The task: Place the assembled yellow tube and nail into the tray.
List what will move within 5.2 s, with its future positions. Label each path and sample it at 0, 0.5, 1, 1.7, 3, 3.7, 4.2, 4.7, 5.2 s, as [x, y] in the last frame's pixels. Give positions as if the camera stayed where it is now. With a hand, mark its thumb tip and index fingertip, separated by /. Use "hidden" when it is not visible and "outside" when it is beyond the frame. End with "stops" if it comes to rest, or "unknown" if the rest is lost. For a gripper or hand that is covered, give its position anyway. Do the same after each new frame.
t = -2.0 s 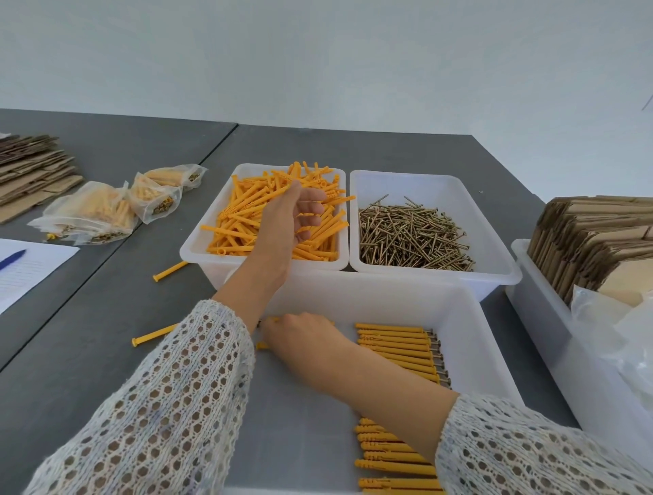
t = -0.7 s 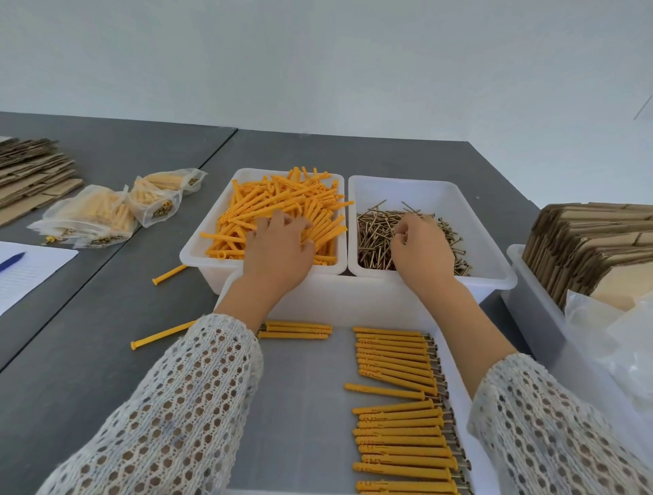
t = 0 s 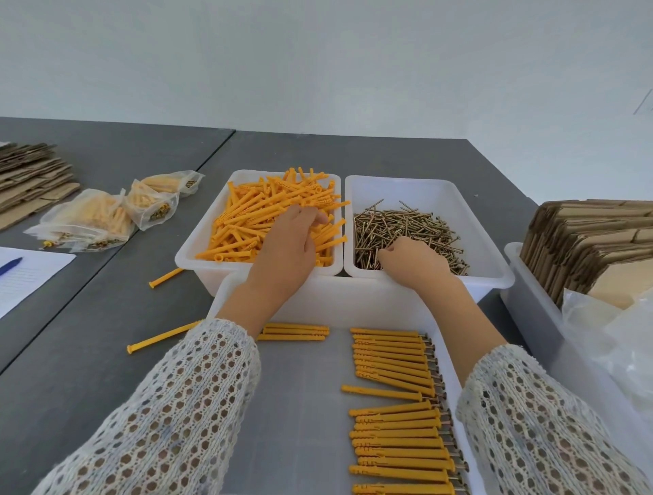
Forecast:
yellow plastic tube: [324, 229] [333, 239] [335, 241] [335, 242] [335, 239] [331, 246] [335, 245] [332, 247] [329, 217]
long metal nail: hidden hidden hidden hidden [375, 217] [387, 208] [387, 202] [380, 205] [335, 212]
left hand: [303, 234]/[324, 221] [342, 237]/[343, 236] [344, 237]/[341, 244] [345, 238]/[342, 247] [344, 235]/[343, 241] [350, 233]/[351, 241] [352, 233]/[354, 242] [350, 229]/[353, 240] [322, 202]/[336, 206]
right hand: [387, 252]/[396, 264] [381, 225]/[390, 242] [393, 239]/[389, 228] [418, 255]/[411, 239] [367, 221]/[388, 191] [380, 211]/[411, 188] [380, 209]/[409, 183] [368, 213]/[399, 187] [339, 217]/[335, 222]

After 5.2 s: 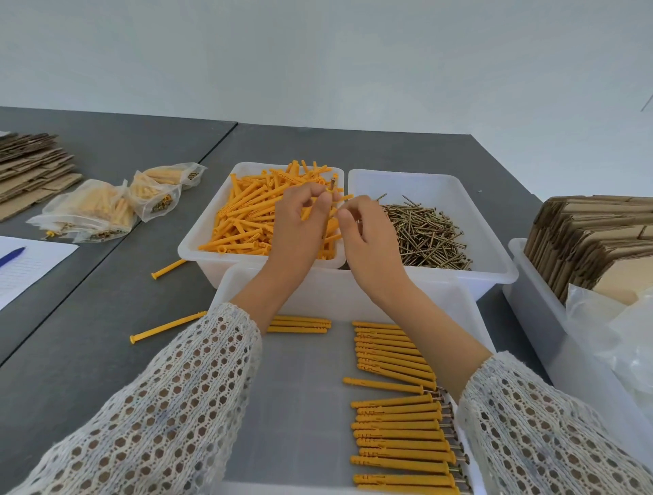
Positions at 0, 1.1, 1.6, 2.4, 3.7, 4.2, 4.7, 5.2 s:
yellow plastic tube: [333, 209] [272, 350] [264, 333] [296, 340] stops
yellow plastic tube: hidden hidden hidden hidden [345, 219] [355, 227] [358, 228] [363, 234]
left hand: [326, 194]/[340, 199] [301, 180]/[326, 193] [307, 182]/[330, 195] [321, 235]/[325, 217] [338, 220]/[343, 217] [346, 226]/[354, 224] [354, 229]/[357, 234] [360, 233]/[360, 240]
right hand: [343, 210]/[339, 214] [287, 346]/[286, 343] [286, 327]/[279, 320] [377, 225]/[375, 237] [372, 247]/[376, 261] [376, 221]/[382, 245] [375, 248]/[386, 265] [381, 255]/[385, 265]

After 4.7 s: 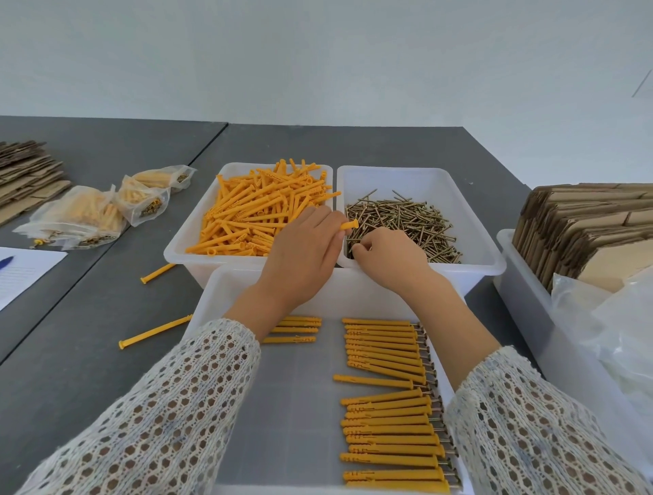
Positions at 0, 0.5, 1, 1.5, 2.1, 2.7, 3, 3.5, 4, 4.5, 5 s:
yellow plastic tube: [344, 226] [348, 231] [347, 231] [336, 224] [322, 211] [320, 213] [312, 236] [325, 237] [327, 209] [313, 234] [306, 276]
long metal nail: hidden hidden [369, 211] [341, 208] [338, 215] [333, 220] [336, 235] [339, 234] [342, 200] hidden hidden
left hand: [339, 227]/[343, 231] [345, 230]/[346, 237] [344, 231]/[343, 237] [337, 219]/[335, 240] [323, 210]/[321, 232] [309, 211]/[309, 236] [310, 222]/[309, 246] [333, 221]/[329, 242] [310, 208]/[322, 204] [300, 206]/[310, 200] [270, 200]/[274, 186]
right hand: [363, 244]/[374, 261] [369, 252]/[373, 262] [379, 213]/[370, 215] [351, 211]/[340, 197] [346, 213]/[326, 201] [345, 219]/[327, 216] [355, 218]/[350, 237] [350, 209]/[349, 233] [327, 212]/[328, 217] [316, 228]/[323, 238] [299, 261]/[313, 268]

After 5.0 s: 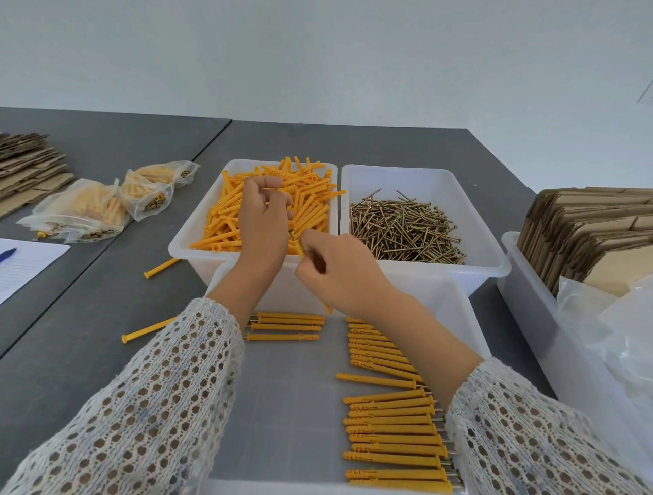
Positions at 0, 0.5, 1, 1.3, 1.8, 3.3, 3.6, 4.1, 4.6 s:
yellow plastic tube: [311, 274] [283, 344] [253, 343] [253, 340] [259, 340] [286, 339] stops
yellow plastic tube: hidden hidden hidden hidden hidden [329, 229] [336, 222] [333, 212] [326, 206]
long metal nail: hidden hidden hidden hidden hidden hidden hidden [374, 210] [334, 228]
left hand: [276, 197]/[281, 183] [267, 196]/[274, 182] [279, 200]/[293, 193] [285, 204]/[302, 199] [292, 210]/[310, 208] [316, 226]/[325, 226] [321, 224]/[329, 224] [322, 216]/[323, 217] [314, 213]/[316, 215]
right hand: [305, 259]/[318, 266] [272, 331]/[286, 330] [264, 330]/[252, 321] [272, 329]/[249, 310] [268, 331]/[252, 303] [360, 242]/[364, 255] [368, 243]/[360, 245] [394, 205]/[377, 206] [345, 234]/[341, 213]

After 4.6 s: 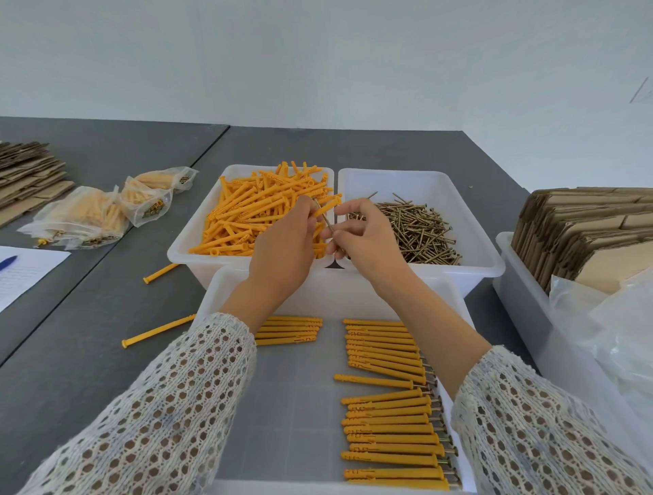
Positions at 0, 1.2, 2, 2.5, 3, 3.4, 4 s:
yellow plastic tube: [322, 209] [333, 225] [336, 225] [337, 226] [337, 220] [340, 225] [269, 375]
long metal nail: [331, 231] [385, 201] [394, 202] [391, 205] [374, 196] [367, 191] [254, 370]
left hand: [310, 216]/[312, 218] [326, 228]/[329, 230] [328, 230]/[330, 232] [328, 230]/[332, 232] [331, 224]/[333, 227] [302, 194]/[325, 215] [275, 187]/[305, 201]
right hand: [341, 236]/[337, 217] [373, 204]/[372, 204] [384, 204]/[383, 200] [379, 208]/[378, 206] [346, 214]/[349, 210] [349, 206]/[346, 220] [278, 365]/[288, 371]

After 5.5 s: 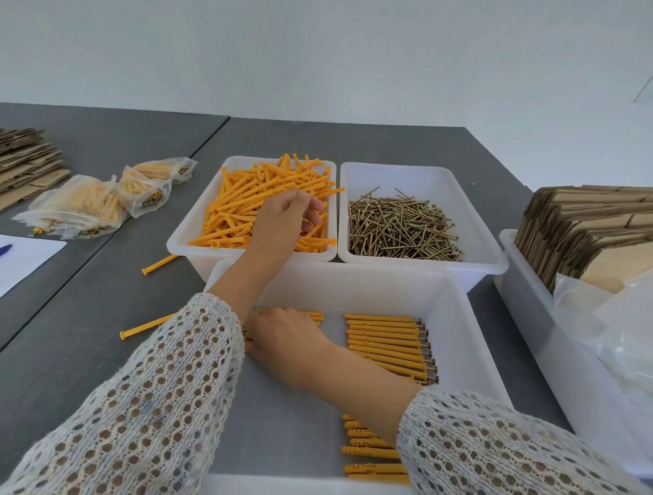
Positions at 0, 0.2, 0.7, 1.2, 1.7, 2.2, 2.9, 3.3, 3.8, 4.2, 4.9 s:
yellow plastic tube: [255, 345] [254, 345] [284, 345] stops
left hand: [298, 193]/[321, 208] [300, 196]/[321, 209] [287, 194]/[309, 203] [309, 216]/[321, 222] [317, 225]/[316, 228] stops
right hand: [247, 333]/[261, 332] [245, 333]/[259, 329] [274, 269]/[284, 289] [376, 228]/[379, 230] [367, 237]/[377, 259] [372, 236]/[380, 255] [370, 238]/[380, 256] [380, 239]/[387, 250] [386, 242]/[391, 246] [402, 244]/[393, 246] [397, 230]/[404, 239]

